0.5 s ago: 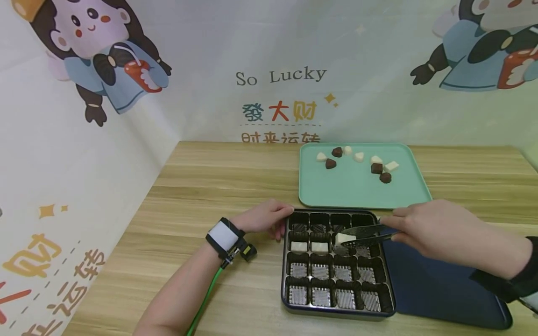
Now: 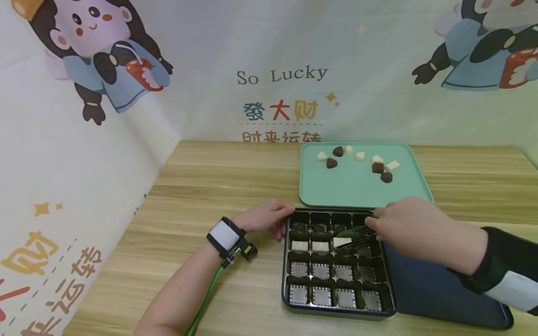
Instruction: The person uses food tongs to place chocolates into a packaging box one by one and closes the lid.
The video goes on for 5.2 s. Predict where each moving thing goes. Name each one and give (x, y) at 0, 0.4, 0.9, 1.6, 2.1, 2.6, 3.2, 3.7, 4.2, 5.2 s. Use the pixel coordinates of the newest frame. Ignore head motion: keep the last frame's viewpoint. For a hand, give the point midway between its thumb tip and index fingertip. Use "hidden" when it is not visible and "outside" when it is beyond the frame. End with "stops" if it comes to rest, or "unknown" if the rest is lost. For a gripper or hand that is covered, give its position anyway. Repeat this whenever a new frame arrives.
metal food tongs: (367, 233) (350, 244) (347, 247) (421, 153) (414, 152) (416, 154) (407, 212) (390, 241) (377, 229) (419, 182)
white rectangular chocolate: (393, 165) (393, 165) (393, 165) (393, 165) (393, 165) (395, 165) (368, 213) (369, 247) (360, 247) (363, 250)
right hand: (364, 230) (351, 226) (345, 228) (414, 153) (405, 150) (409, 153) (402, 210) (393, 233) (358, 228) (408, 189)

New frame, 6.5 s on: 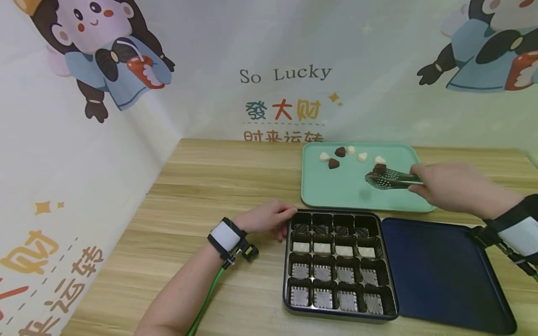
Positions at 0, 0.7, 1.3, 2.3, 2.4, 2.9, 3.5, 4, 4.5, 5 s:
metal food tongs: (409, 180) (320, 256) hidden (387, 184) (403, 183) (424, 169) (411, 168) (407, 173) (377, 221) (351, 260)
round brown chocolate: (372, 177) (296, 261) hidden (300, 271) stops
square brown chocolate: (379, 168) (379, 168) (379, 168) (379, 168) (379, 168) (379, 168) (381, 169) (374, 174) (341, 223) (322, 266)
right hand: (394, 187) (324, 249) (299, 251) (373, 188) (387, 187) (407, 178) (398, 176) (393, 176) (370, 222) (350, 258)

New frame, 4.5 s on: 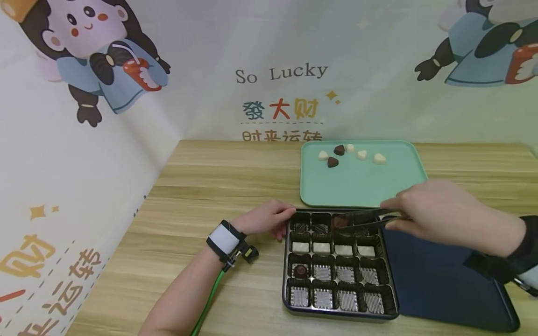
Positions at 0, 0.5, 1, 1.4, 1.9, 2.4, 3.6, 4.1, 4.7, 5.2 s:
metal food tongs: (377, 218) (351, 259) (323, 270) (335, 248) (349, 220) (376, 163) (356, 161) (390, 181) (375, 256) (356, 260)
square brown chocolate: (340, 221) (322, 265) (319, 267) (320, 270) stops
brown heart-shaped chocolate: (332, 161) (332, 161) (332, 161) (332, 161) (332, 161) (332, 161) (334, 160) (350, 180) (346, 264) (344, 268)
right hand: (369, 220) (351, 257) (323, 244) (318, 247) (350, 222) (364, 167) (347, 165) (378, 185) (375, 253) (360, 248)

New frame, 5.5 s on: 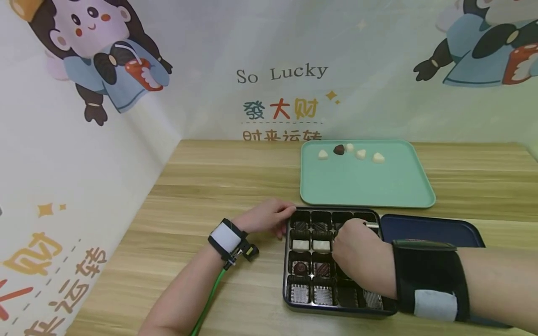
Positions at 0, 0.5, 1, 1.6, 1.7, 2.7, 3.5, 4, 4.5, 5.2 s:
metal food tongs: (353, 248) (354, 251) (368, 169) (361, 147) (360, 147) (355, 151) (398, 195) (407, 257) (378, 262) (371, 261)
brown heart-shaped chocolate: (339, 149) (339, 149) (339, 149) (339, 149) (339, 149) (336, 153) (359, 198) (375, 262) (370, 267) (367, 267)
right hand: (342, 249) (362, 239) (357, 175) (349, 149) (349, 148) (346, 152) (390, 194) (404, 252) (384, 247) (375, 251)

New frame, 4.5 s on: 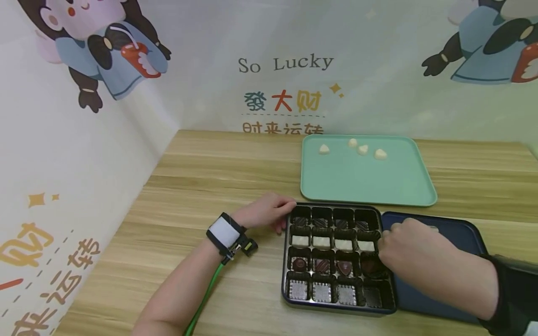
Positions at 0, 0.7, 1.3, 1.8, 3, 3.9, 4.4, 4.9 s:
metal food tongs: (380, 260) (373, 260) (387, 252) (367, 163) (345, 148) (340, 226) (324, 266) (314, 278)
white heart-shaped chocolate: (324, 149) (324, 149) (324, 149) (324, 149) (324, 150) (307, 235) (298, 281) (299, 283)
right hand: (386, 246) (377, 249) (399, 240) (358, 167) (340, 144) (343, 215) (323, 249) (311, 261)

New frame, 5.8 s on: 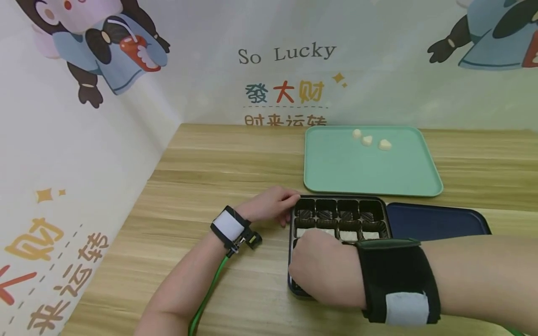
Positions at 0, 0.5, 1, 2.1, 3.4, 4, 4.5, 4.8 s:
metal food tongs: (326, 252) (331, 241) (385, 136) (368, 136) (362, 267) (330, 276) (351, 250) (364, 235)
round white chocolate: (356, 133) (356, 133) (356, 133) (355, 138) (330, 279) (326, 282) stops
right hand: (305, 266) (341, 235) (378, 146) (365, 144) (359, 257) (340, 268) (342, 267) (361, 225)

